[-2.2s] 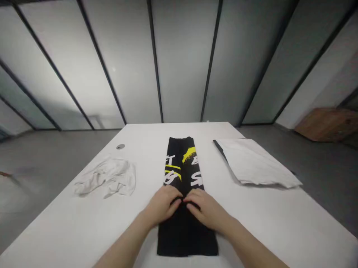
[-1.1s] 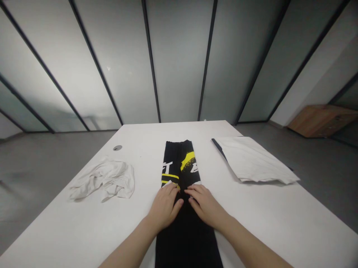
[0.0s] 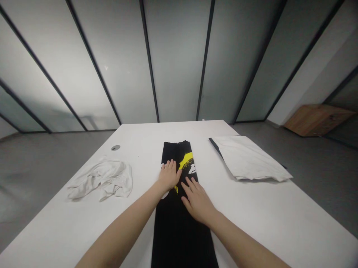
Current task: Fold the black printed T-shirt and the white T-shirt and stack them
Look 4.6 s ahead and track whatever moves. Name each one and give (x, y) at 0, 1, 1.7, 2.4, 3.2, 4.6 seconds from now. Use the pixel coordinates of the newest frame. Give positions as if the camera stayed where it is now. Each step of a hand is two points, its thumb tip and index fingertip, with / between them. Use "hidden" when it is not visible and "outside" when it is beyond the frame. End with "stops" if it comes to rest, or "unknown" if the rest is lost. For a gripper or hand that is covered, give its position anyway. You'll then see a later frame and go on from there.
black printed T-shirt: (178, 199) (178, 199) (182, 198) (182, 205) (180, 215) (180, 213)
left hand: (180, 170)/(175, 162) (174, 187)/(174, 176) (162, 189)/(163, 181) (169, 176)/(171, 176) (165, 177)/(166, 181) (167, 162)/(166, 164)
right hand: (184, 197)/(181, 183) (196, 189)/(193, 183) (200, 195)/(193, 188) (187, 175)/(183, 176) (190, 182)/(191, 186) (190, 167)/(186, 168)

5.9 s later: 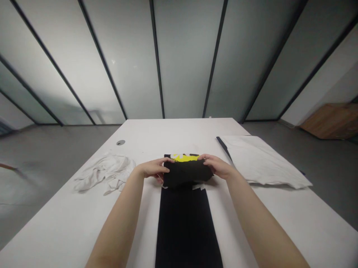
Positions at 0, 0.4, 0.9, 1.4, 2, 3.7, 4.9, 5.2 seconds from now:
black printed T-shirt: (186, 203) (185, 203) (185, 201) (182, 182) (183, 186) (180, 180) (181, 172) (181, 171)
left hand: (171, 172)/(174, 163) (173, 158)/(170, 153) (172, 156)/(171, 148) (167, 153)/(169, 142) (172, 162)/(172, 160) (163, 149)/(162, 147) (170, 157)/(169, 151) (172, 169)/(173, 165)
right hand: (201, 164)/(198, 161) (197, 169)/(191, 155) (194, 156)/(193, 149) (200, 149)/(196, 144) (192, 168)/(187, 161) (192, 168)/(187, 160) (193, 160)/(191, 155) (191, 169)/(187, 162)

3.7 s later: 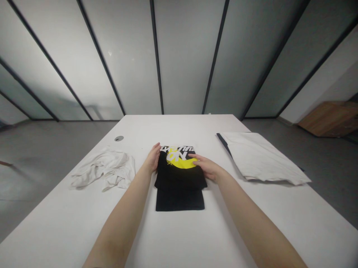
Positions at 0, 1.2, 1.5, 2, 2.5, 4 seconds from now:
black printed T-shirt: (180, 176) (181, 168) (181, 167) (181, 162) (180, 155) (180, 158)
left hand: (162, 145)/(162, 143) (170, 153)/(169, 147) (172, 166)/(173, 161) (170, 161)/(170, 158) (169, 157)/(168, 156) (164, 170)/(163, 166)
right hand: (192, 165)/(187, 156) (193, 156)/(191, 151) (192, 165)/(188, 159) (192, 162)/(189, 157) (193, 161)/(192, 157) (197, 169)/(195, 167)

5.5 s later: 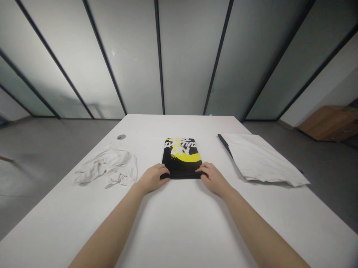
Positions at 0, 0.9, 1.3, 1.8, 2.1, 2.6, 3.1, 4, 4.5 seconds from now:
black printed T-shirt: (182, 158) (184, 176) (187, 195) (188, 201) stops
left hand: (168, 178)/(170, 176) (181, 179)/(183, 178) (183, 182)/(182, 184) (181, 181)/(182, 168) (173, 170)/(170, 160) (170, 167)/(168, 165) (170, 165)/(169, 160) (168, 170)/(172, 163) (169, 164)/(170, 161)
right hand: (203, 175)/(195, 172) (185, 180)/(184, 183) (186, 182)/(185, 186) (183, 180)/(181, 169) (192, 169)/(193, 161) (196, 170)/(195, 166) (194, 169)/(197, 164) (199, 165)/(197, 159) (203, 162)/(203, 158)

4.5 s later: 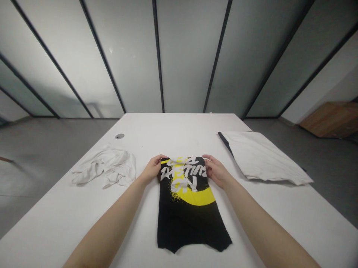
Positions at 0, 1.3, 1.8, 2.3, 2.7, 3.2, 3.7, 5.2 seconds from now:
black printed T-shirt: (188, 199) (187, 199) (187, 197) (187, 191) stops
left hand: (168, 163)/(169, 160) (166, 163)/(167, 159) (167, 162)/(167, 159) (163, 157)/(162, 154) (163, 158)/(160, 152) (178, 172)/(176, 162) (179, 164)/(178, 153) (175, 174)/(175, 162)
right hand: (203, 161)/(203, 157) (196, 165)/(196, 163) (193, 159)/(194, 163) (196, 155)/(197, 155) (200, 157)/(194, 154) (181, 170)/(180, 160) (184, 163)/(183, 153) (179, 176)/(180, 163)

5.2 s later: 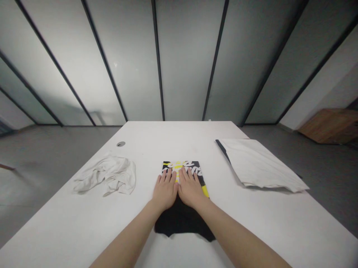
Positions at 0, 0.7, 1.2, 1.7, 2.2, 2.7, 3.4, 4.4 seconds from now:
black printed T-shirt: (183, 197) (185, 197) (184, 185) (183, 166) (184, 167) (185, 175) (183, 184) (188, 205)
left hand: (174, 181)/(173, 169) (170, 199)/(164, 181) (180, 197)/(178, 180) (182, 187)/(179, 176) (174, 185)/(174, 185) (172, 180)/(172, 175) (179, 195)/(173, 200) (173, 185)/(170, 183)
right hand: (178, 183)/(179, 170) (200, 192)/(201, 178) (184, 192)/(184, 178) (188, 171)/(186, 171) (193, 185)/(198, 173) (199, 185)/(201, 188) (196, 181)/(195, 176) (196, 189)/(192, 189)

